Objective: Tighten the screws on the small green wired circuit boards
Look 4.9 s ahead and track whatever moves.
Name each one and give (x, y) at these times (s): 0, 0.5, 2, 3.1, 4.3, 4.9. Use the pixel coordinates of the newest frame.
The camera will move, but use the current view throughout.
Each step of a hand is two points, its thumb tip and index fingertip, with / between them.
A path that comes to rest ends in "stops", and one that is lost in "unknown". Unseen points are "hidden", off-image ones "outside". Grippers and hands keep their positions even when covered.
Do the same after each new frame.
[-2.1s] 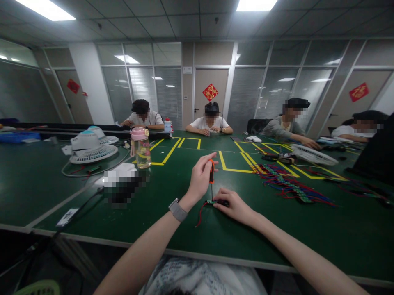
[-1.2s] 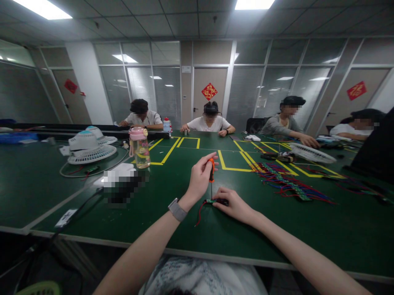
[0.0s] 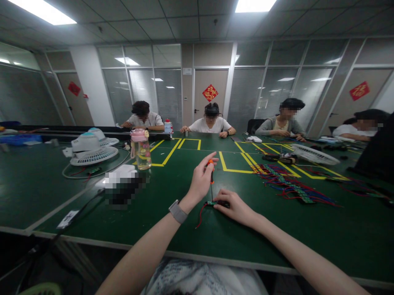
orange and black screwdriver: (212, 176) (214, 177) (214, 178) (213, 177) (203, 169) (204, 193)
left hand: (213, 163)/(217, 154) (218, 165)/(220, 158) (215, 163)/(220, 156) (214, 163)/(218, 156) (210, 165)/(215, 162) (213, 206)/(213, 202)

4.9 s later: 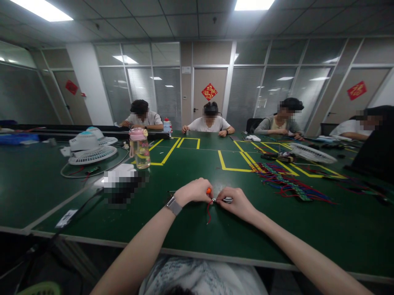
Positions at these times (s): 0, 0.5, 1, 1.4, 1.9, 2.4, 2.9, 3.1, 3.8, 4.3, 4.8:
small green wired circuit board: (214, 201) (215, 198) (213, 203) (234, 208) (302, 213) stops
right hand: (219, 201)/(217, 205) (219, 195)/(219, 199) (218, 203)/(217, 207) (240, 212)/(237, 217) (308, 216)/(309, 217) (308, 216)/(310, 218) (306, 216)/(308, 220) (306, 215)/(307, 219) (306, 214)/(306, 217) stops

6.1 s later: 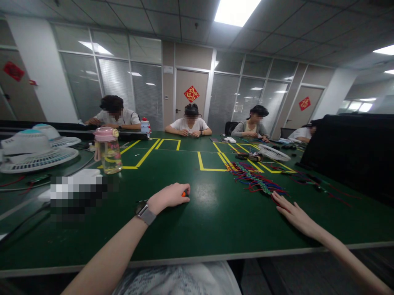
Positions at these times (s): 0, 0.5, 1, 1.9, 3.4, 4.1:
small green wired circuit board: (271, 195) (266, 190) (262, 188) stops
small green wired circuit board: hidden hidden hidden hidden (225, 162) (205, 162)
right hand: (276, 206)/(269, 195) (273, 202)/(266, 190) (274, 199)/(263, 188) (262, 172)/(262, 179) (221, 163)/(222, 160) (206, 162)/(202, 157)

